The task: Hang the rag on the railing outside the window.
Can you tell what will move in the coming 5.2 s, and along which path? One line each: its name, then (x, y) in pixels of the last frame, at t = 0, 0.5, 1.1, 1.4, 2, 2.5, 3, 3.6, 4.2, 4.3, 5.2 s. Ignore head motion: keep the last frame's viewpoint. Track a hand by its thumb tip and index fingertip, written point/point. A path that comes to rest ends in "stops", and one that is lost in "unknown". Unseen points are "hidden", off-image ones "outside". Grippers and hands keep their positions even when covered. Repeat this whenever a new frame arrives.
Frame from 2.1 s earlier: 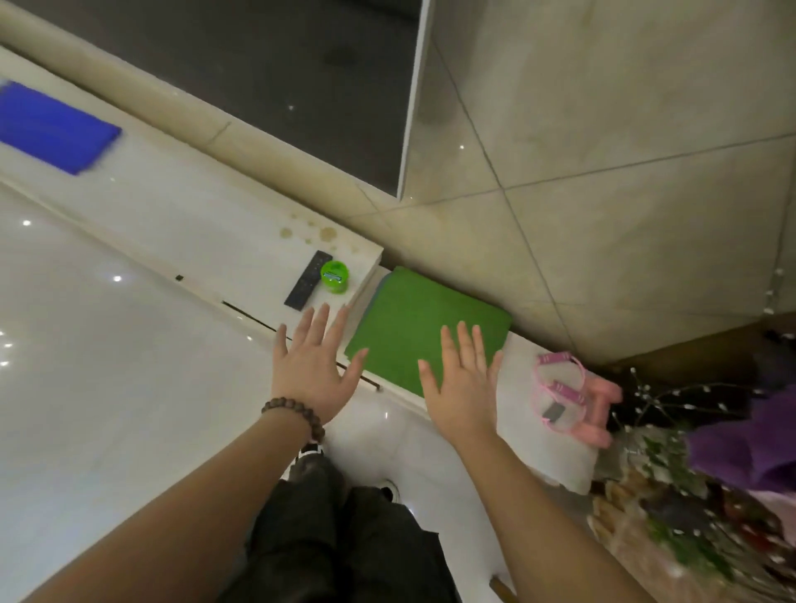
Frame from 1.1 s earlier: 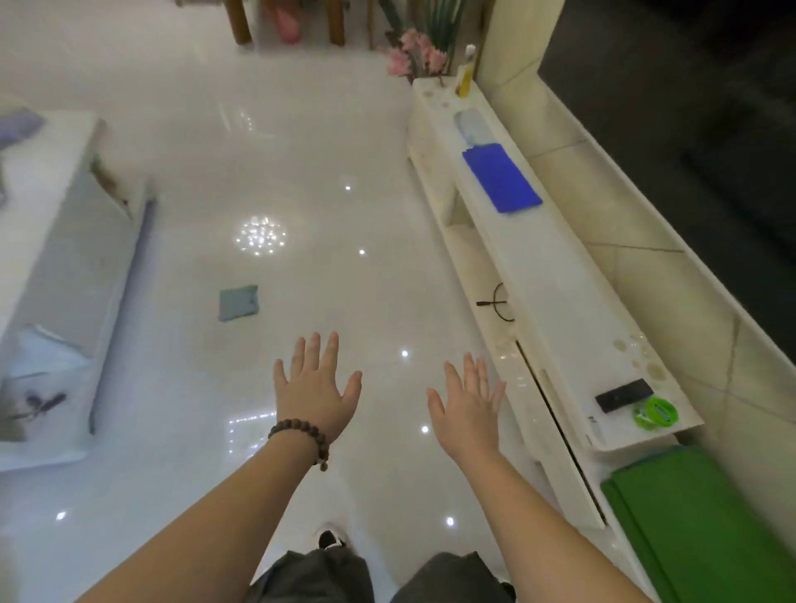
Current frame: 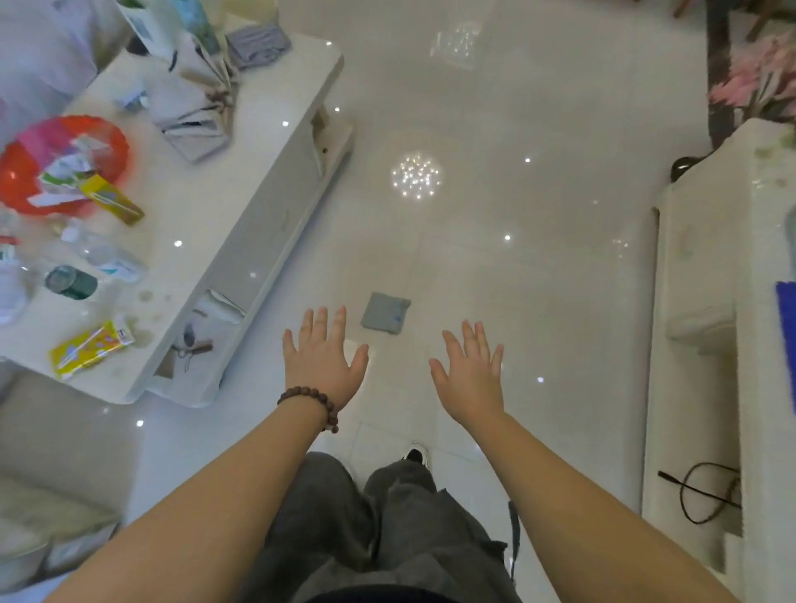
gray-green rag with scalloped edges: (386, 313) (386, 313) (386, 313) (386, 313) (384, 295) (436, 185) (556, 112) (523, 318) outside outside hidden
left hand: (364, 338)/(339, 301) (322, 236)/(313, 211) (353, 260)/(347, 242) (361, 293)/(356, 276) (362, 289)/(356, 272) (405, 165)/(397, 146) (492, 95)/(504, 65) (484, 259)/(554, 234) outside outside unknown
right hand: (435, 354)/(447, 327) (383, 261)/(400, 251) (388, 275)/(399, 270) (384, 300)/(393, 287) (387, 299)/(390, 299) (441, 189)/(444, 195) (557, 128)/(560, 133) (511, 332)/(528, 346) outside outside unknown

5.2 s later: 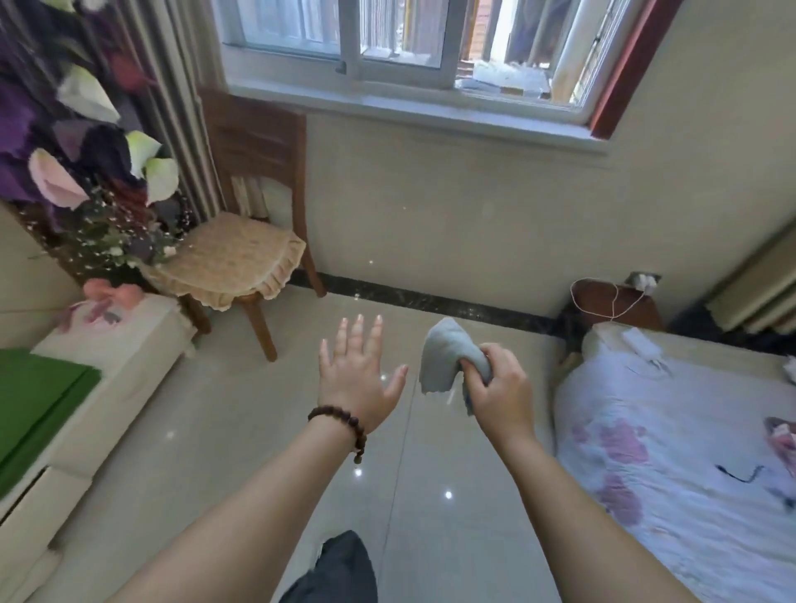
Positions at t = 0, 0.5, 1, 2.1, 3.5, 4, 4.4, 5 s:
gray-green rag with scalloped edges: (450, 356) (464, 236) (536, 148) outside outside outside outside outside
left hand: (403, 358)/(375, 311) (427, 233)/(414, 201) (520, 137)/(508, 106) outside outside outside outside outside
right hand: (467, 359)/(470, 360) (478, 236)/(481, 238) (545, 144)/(550, 145) outside outside outside outside outside

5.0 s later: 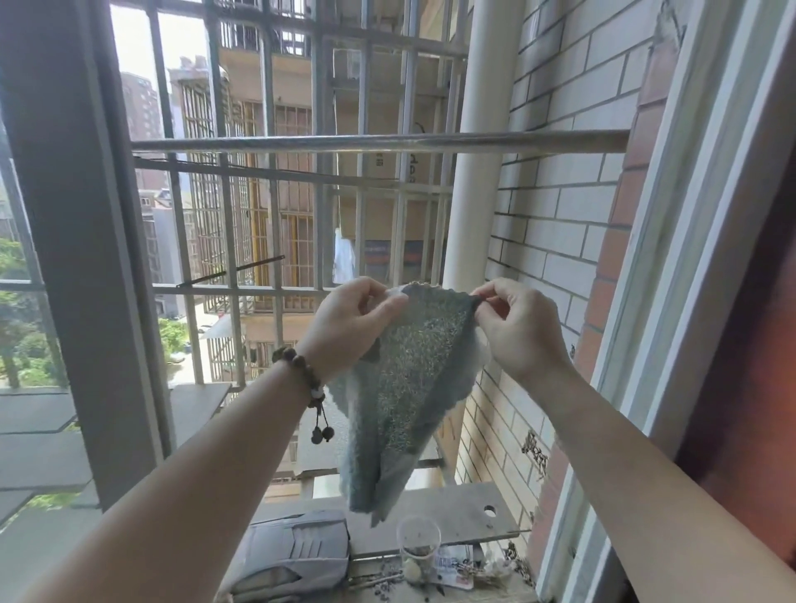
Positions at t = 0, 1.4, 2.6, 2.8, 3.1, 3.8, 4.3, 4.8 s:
gray-green rag with scalloped edges: (404, 385) (452, 204) (450, 216) (451, 207) (451, 213) (448, 203) (451, 200) (458, 194)
left hand: (400, 301)/(394, 306) (362, 81)/(369, 76) (389, 136)/(394, 132) (391, 123)/(392, 125) (389, 121)/(386, 124) (384, 134)/(385, 133) (396, 128)/(397, 130) (395, 122)/(396, 128)
right hand: (482, 302)/(468, 302) (540, 75)/(540, 68) (493, 134)/(492, 133) (496, 119)/(496, 123) (499, 123)/(505, 125) (497, 131)/(499, 133) (502, 126)/(508, 131) (500, 121)/(510, 125)

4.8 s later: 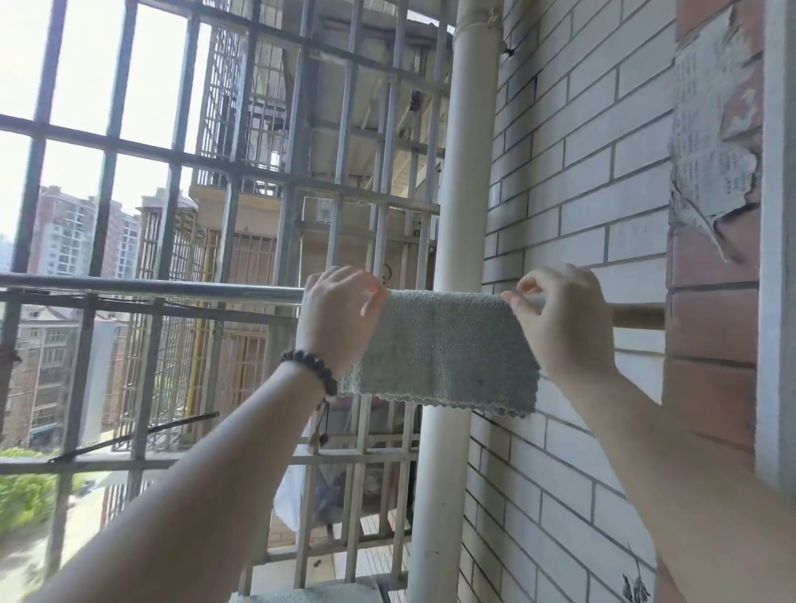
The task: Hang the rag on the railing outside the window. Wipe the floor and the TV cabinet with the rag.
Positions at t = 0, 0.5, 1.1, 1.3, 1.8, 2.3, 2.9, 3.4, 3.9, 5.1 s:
left hand: (382, 282)/(381, 287) (395, 379)/(394, 396) (367, 382)/(371, 383) (347, 386)/(354, 385) (327, 389)/(326, 382) (342, 431)/(312, 396) outside outside unknown
right hand: (509, 289)/(521, 294) (449, 396)/(450, 407) (475, 393)/(480, 394) (507, 399)/(503, 396) (522, 410)/(521, 409) (498, 453)/(490, 456) outside outside unknown

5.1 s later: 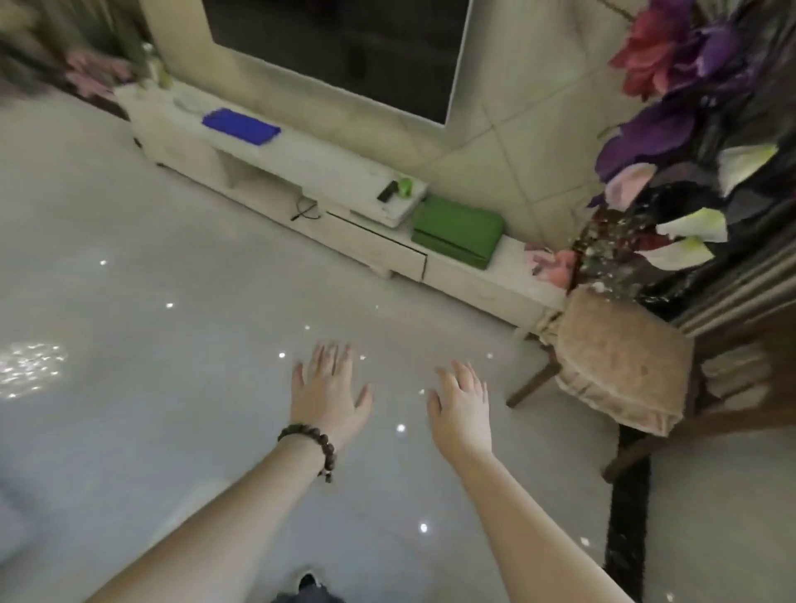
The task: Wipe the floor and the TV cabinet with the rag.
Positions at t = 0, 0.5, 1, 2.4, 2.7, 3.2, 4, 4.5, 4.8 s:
left hand: (368, 378)/(349, 338) (192, 314)/(160, 295) (164, 200)/(130, 192) (57, 58)/(37, 51) (61, 45)/(44, 40) (71, 30)/(68, 25) (144, 52)/(150, 51) (183, 97)/(189, 92) (186, 103)/(191, 99)
right hand: (434, 386)/(439, 362) (261, 300)/(262, 287) (223, 194)/(220, 188) (104, 60)/(105, 59) (99, 50)/(101, 50) (103, 42)/(113, 43) (169, 68)/(178, 72) (202, 104)/(211, 105) (207, 111)/(214, 110)

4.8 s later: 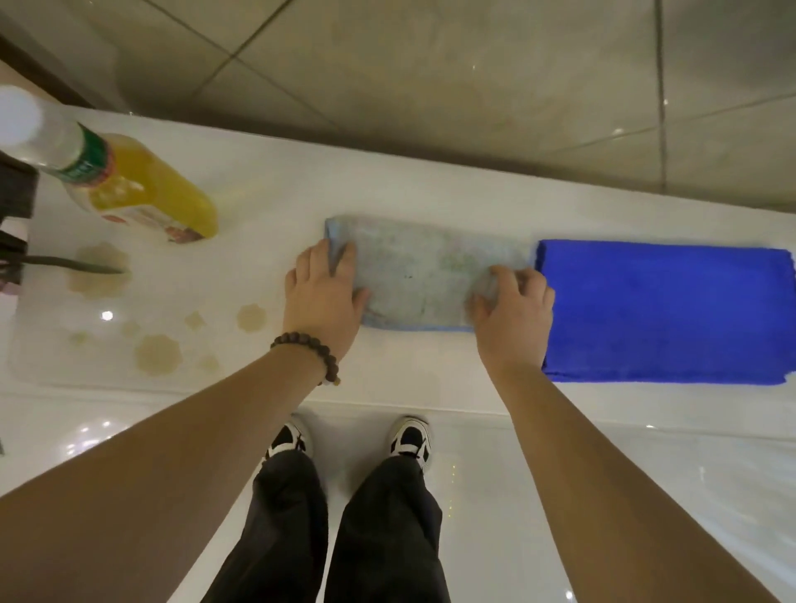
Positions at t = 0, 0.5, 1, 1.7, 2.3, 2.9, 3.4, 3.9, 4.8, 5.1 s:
gray rag with light blue trim: (429, 275) (434, 292) (435, 299) (373, 304) (370, 304) (365, 327) outside outside outside outside
left hand: (364, 286)/(346, 242) (368, 331)/(359, 295) (364, 337)/(353, 294) (317, 331)/(301, 282) (297, 352)/(271, 306) (222, 525)/(160, 505) outside outside outside outside
right hand: (481, 295)/(495, 271) (480, 290)/(500, 264) (503, 287)/(518, 281) (346, 320)/(351, 299) (324, 347)/(336, 275) (337, 340)/(341, 298) outside outside outside outside

